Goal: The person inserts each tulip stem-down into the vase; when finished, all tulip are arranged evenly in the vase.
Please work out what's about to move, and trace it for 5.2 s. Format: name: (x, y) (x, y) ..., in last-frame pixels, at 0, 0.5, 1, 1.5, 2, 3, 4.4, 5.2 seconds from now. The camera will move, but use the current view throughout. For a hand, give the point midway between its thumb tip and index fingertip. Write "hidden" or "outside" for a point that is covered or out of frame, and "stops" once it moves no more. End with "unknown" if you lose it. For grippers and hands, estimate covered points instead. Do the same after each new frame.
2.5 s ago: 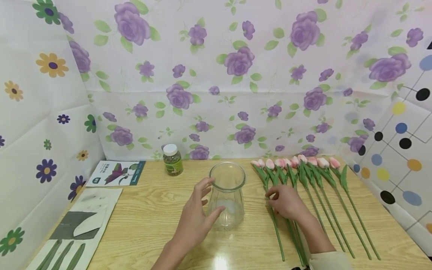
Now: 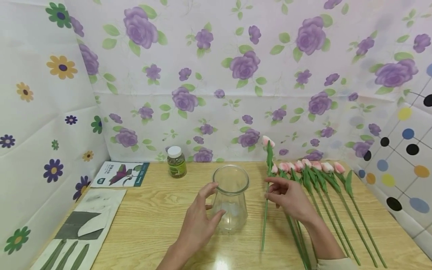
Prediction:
pink tulip with green stem: (268, 187) (269, 180) (269, 173) (268, 168) (265, 164) (266, 159) (265, 149) (243, 155)
right hand: (261, 185) (262, 178) (262, 170) (262, 163) (261, 156) (263, 152) (255, 150) (234, 160)

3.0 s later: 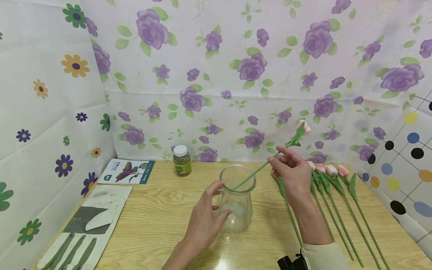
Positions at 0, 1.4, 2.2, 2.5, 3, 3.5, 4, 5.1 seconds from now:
pink tulip with green stem: (272, 159) (271, 149) (249, 155) (244, 156) (238, 159) (235, 160) (231, 163) (227, 171)
right hand: (269, 152) (261, 150) (240, 160) (235, 162) (230, 167) (229, 169) (226, 172) (230, 171)

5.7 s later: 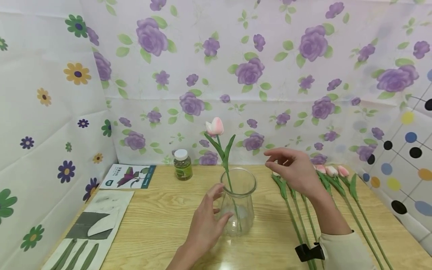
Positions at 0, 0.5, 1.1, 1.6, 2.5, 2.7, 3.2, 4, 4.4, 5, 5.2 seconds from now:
pink tulip with green stem: (288, 207) (288, 207) (288, 207) (288, 207) (285, 207) (284, 207) (280, 208) (278, 204) (277, 199) (276, 192) (277, 191)
right hand: (262, 159) (279, 176) (285, 198) (283, 203) (276, 209) (277, 210) (274, 211) (269, 204) (268, 197) (268, 191) (269, 189)

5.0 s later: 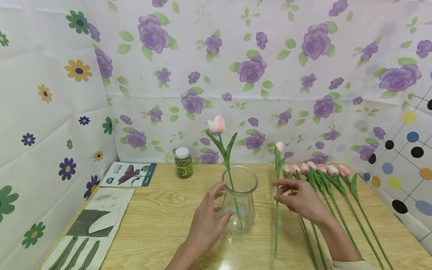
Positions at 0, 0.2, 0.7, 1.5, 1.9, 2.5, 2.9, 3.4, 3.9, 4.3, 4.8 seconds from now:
pink tulip with green stem: (277, 191) (278, 190) (278, 185) (277, 174) (276, 169) (275, 164) (275, 162) (276, 160) (278, 157) (279, 153) (269, 150)
right hand: (269, 189) (270, 188) (270, 183) (269, 170) (268, 165) (267, 159) (268, 156) (270, 154) (273, 150) (271, 149) (259, 152)

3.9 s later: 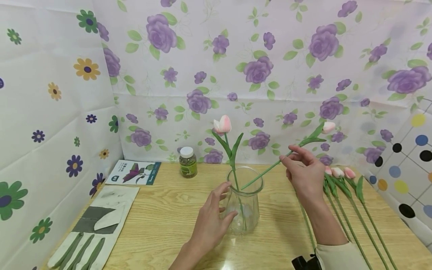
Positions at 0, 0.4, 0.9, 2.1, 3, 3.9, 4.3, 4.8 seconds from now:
pink tulip with green stem: (284, 158) (285, 154) (275, 151) (251, 161) (246, 164) (242, 171) stops
right hand: (279, 151) (277, 150) (265, 152) (245, 166) (240, 169) (262, 163) (284, 175) (294, 191)

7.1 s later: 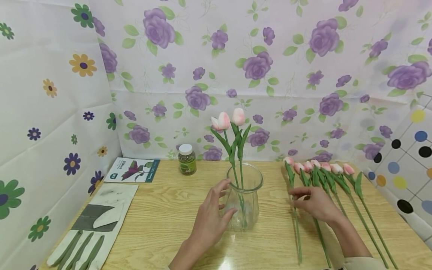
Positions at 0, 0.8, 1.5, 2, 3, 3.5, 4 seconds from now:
pink tulip with green stem: (294, 200) (294, 186) (293, 180) (293, 174) (290, 164) (289, 158) (289, 153)
right hand: (285, 196) (285, 182) (285, 175) (285, 170) (282, 158) (283, 152) (281, 148)

